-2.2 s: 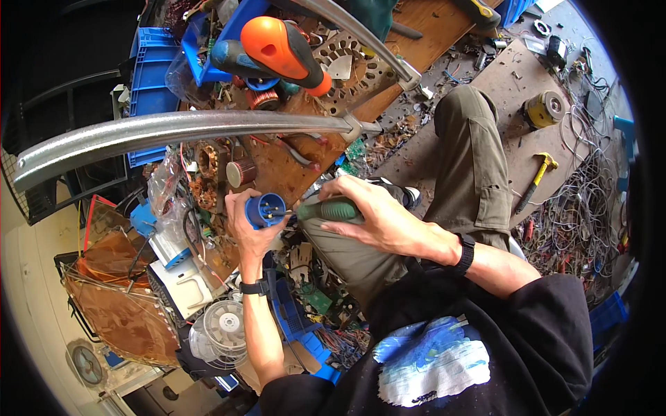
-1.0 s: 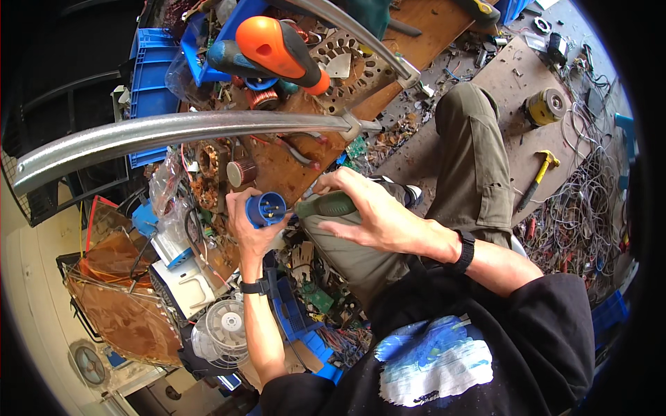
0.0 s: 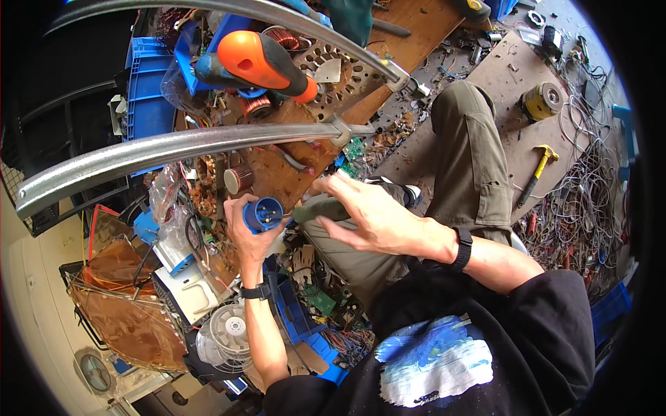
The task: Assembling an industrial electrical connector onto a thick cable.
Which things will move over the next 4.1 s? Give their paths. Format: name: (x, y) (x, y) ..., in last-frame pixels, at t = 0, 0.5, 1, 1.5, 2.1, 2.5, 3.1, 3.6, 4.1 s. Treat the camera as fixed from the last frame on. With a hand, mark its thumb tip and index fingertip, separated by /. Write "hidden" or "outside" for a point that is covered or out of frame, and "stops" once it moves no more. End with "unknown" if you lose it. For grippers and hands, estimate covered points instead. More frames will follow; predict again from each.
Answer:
blue and cream industrial plug with black cable: (262, 215) (263, 215) (263, 215) (263, 215) (248, 218) stops
green-handled screwdriver: (316, 211) (307, 205) (318, 210) (315, 206) (303, 199) (278, 206) (271, 206) (269, 205) (277, 192)
right hand: (329, 227)/(323, 191) (320, 215)/(323, 176) (322, 222)/(318, 180) (327, 220)/(319, 197) (323, 219)/(311, 194) (295, 226)/(283, 202) (290, 225)/(273, 197) (283, 220)/(277, 195) (281, 223)/(266, 197)

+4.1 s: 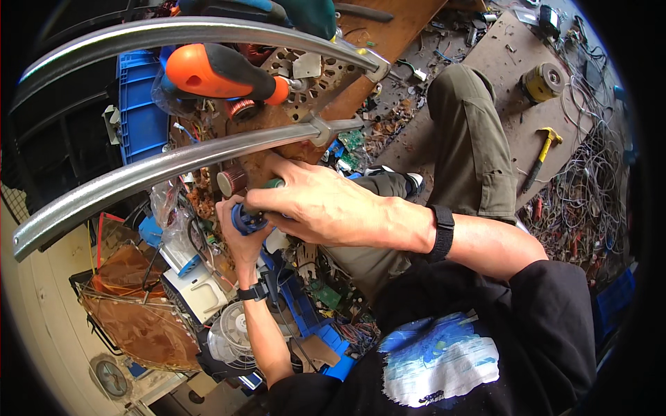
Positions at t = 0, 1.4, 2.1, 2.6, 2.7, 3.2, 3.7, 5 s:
blue and cream industrial plug with black cable: (242, 218) (255, 212) (264, 210) (272, 206) (276, 206) (231, 256) (222, 262) (244, 296)
green-handled screwdriver: (265, 194) (278, 205) (284, 207) (318, 214) (337, 205) (261, 125) (242, 173) (260, 125)
left hand: (275, 216)/(244, 199) (282, 211)/(252, 195) (288, 209)/(255, 197) (292, 208)/(259, 194) (294, 211)/(260, 194) (250, 247)/(211, 251) (242, 259)/(203, 255) (248, 293)/(225, 305)
right hand: (273, 226)/(255, 202) (288, 220)/(276, 173) (295, 221)/(281, 177) (330, 223)/(318, 208) (341, 213)/(335, 195) (269, 129)/(259, 119) (255, 186)/(237, 168) (226, 264)/(239, 277)

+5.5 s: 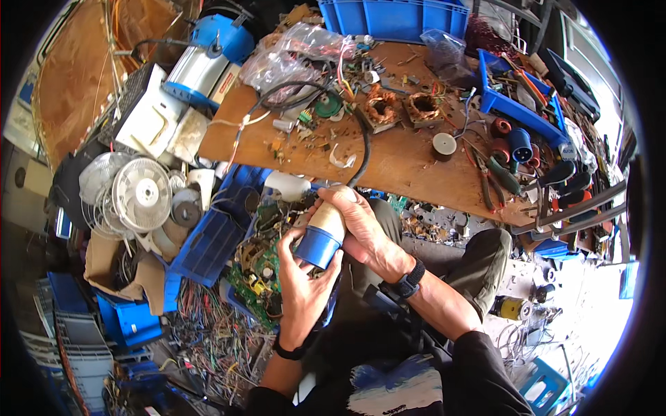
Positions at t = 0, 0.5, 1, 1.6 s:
blue and cream industrial plug with black cable: (323, 233) (330, 243) (330, 250) (328, 248)
left hand: (342, 255)/(302, 230) (349, 266)/(328, 252) (349, 274)/(328, 257) (346, 276)/(322, 258)
right hand: (325, 194)/(322, 193) (323, 211)/(326, 204) (322, 207)/(322, 205) (319, 204)/(324, 202)

